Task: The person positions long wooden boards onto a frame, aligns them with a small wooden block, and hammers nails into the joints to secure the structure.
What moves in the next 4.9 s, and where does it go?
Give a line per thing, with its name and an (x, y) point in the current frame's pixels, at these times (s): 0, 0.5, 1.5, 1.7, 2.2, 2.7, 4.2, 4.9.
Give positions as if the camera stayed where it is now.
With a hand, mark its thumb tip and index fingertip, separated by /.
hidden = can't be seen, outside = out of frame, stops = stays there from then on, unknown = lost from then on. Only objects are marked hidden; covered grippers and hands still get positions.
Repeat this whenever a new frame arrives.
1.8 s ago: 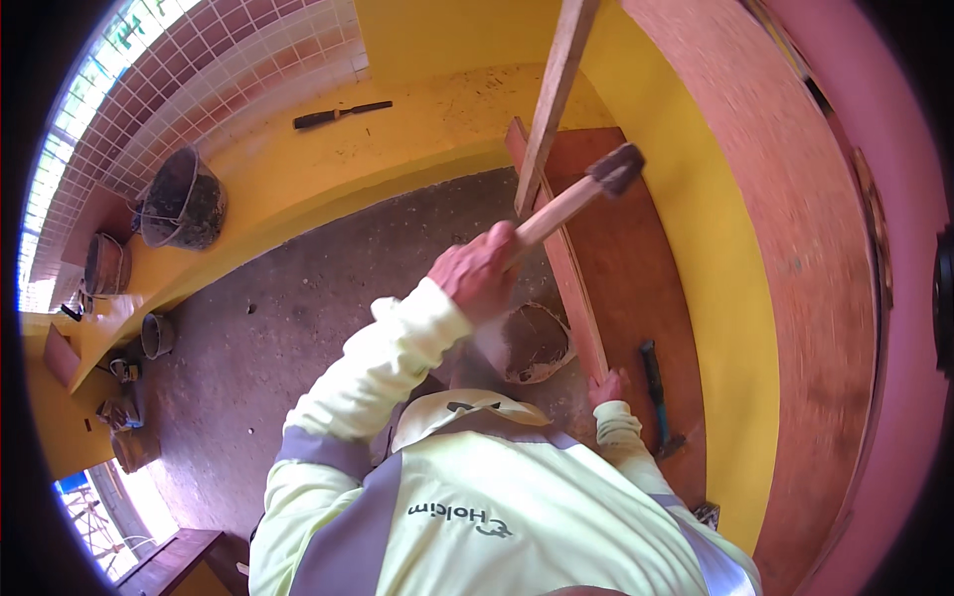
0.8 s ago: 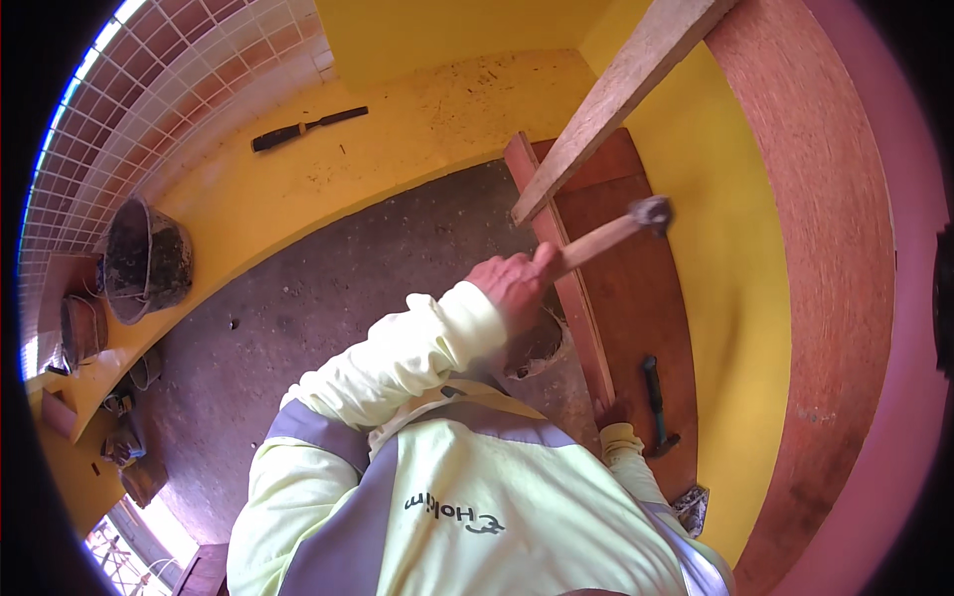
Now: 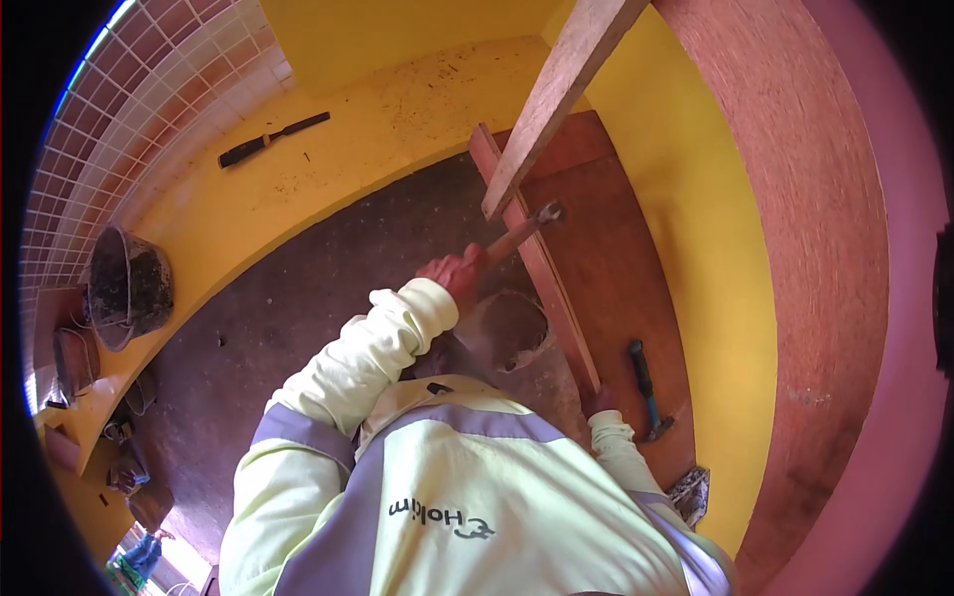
wooden-handled claw hammer: (504, 246) (507, 243) (431, 153) (457, 109) (470, 145) (457, 123) (464, 126) (412, 174)
long narrow wooden board: (566, 331) (571, 323) (531, 243) (534, 241) (536, 244) (533, 248) stops
left hand: (471, 282)/(474, 262) (473, 276)/(477, 257) (426, 213)/(406, 190) (451, 164)/(431, 139) (441, 170)/(433, 153) (439, 157)/(428, 138) (445, 156)/(435, 138) (417, 221)/(397, 205)
right hand: (583, 389)/(596, 386) (585, 389)/(598, 386) (529, 266)/(549, 256) (531, 257)/(548, 250) (532, 262)/(549, 252) (533, 259)/(549, 246) (524, 264)/(539, 257) (526, 267)/(544, 256)

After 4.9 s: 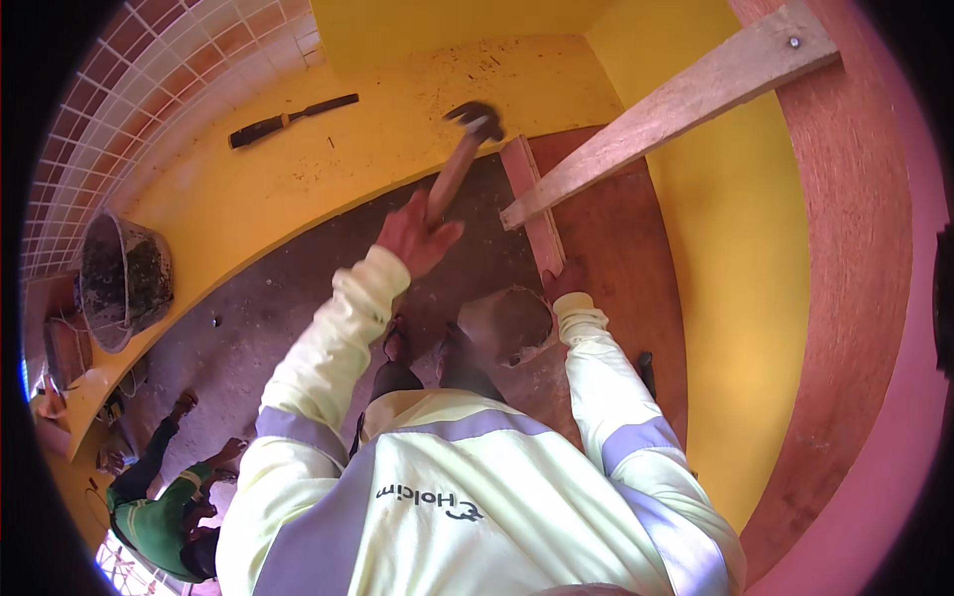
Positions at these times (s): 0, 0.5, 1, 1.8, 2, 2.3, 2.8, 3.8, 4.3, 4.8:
wooden-handled claw hammer: (452, 176) (416, 333) (427, 387) (562, 435) (568, 443) (573, 476) (584, 506) (589, 504) (584, 518) (577, 504)
long narrow wooden board: (550, 256) (591, 407) (573, 421) (593, 455) (591, 450) (579, 449) (583, 485) (583, 468) (577, 452) (578, 462)
left hand: (455, 228)/(433, 208) (399, 374)/(391, 356) (406, 412)/(405, 396) (538, 454)/(536, 445) (544, 463)/(542, 456) (554, 488)/(552, 484) (569, 516)/(567, 515) (579, 513)/(576, 514) (574, 535)/(571, 529) (565, 525)/(560, 515)
right hand: (548, 272)/(566, 262) (537, 284)/(552, 274) (536, 463)/(532, 460) (600, 477)/(599, 478) (597, 482)/(596, 482) (578, 481)/(580, 477) (603, 541)/(600, 530) (613, 536)/(605, 528) stops

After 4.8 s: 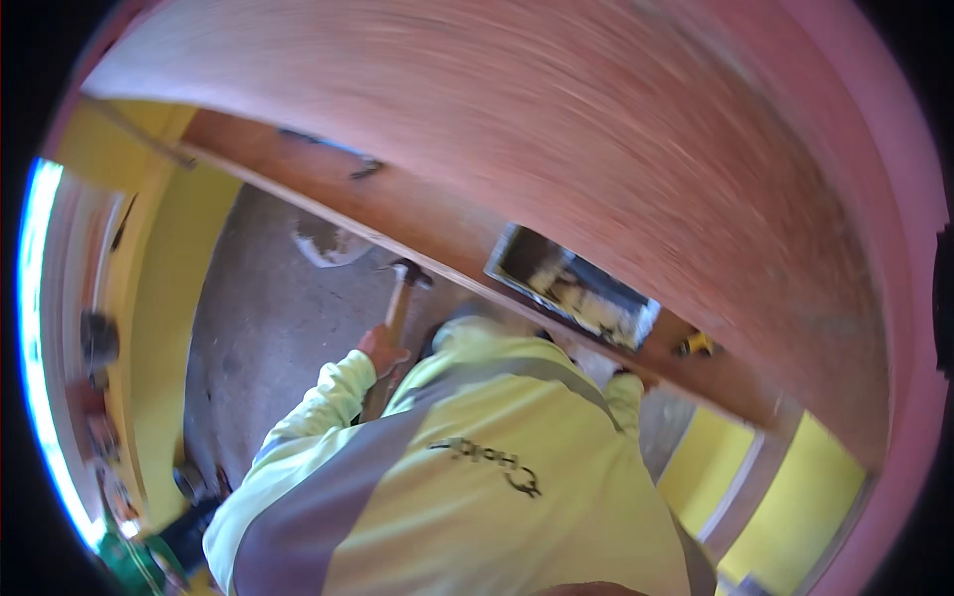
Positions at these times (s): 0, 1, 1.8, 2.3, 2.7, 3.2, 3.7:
wooden-handled claw hammer: (396, 311) (394, 308) (455, 408) (504, 528) (477, 564) (463, 551) (416, 561)
long narrow wooden board: (486, 292) (512, 298) (508, 291) (434, 215) stops
left hand: (407, 352)/(393, 342) (394, 339)/(389, 333) (469, 421)/(463, 421) (536, 541)/(519, 537) (507, 559)/(499, 565) (487, 546)/(480, 554) (419, 550)/(416, 559)
right hand: (644, 365)/(630, 365) (646, 363)/(629, 364) (633, 370)/(617, 377) (596, 418)/(590, 418) (566, 397)/(559, 399) (530, 398)/(518, 398) (417, 364)/(414, 365)

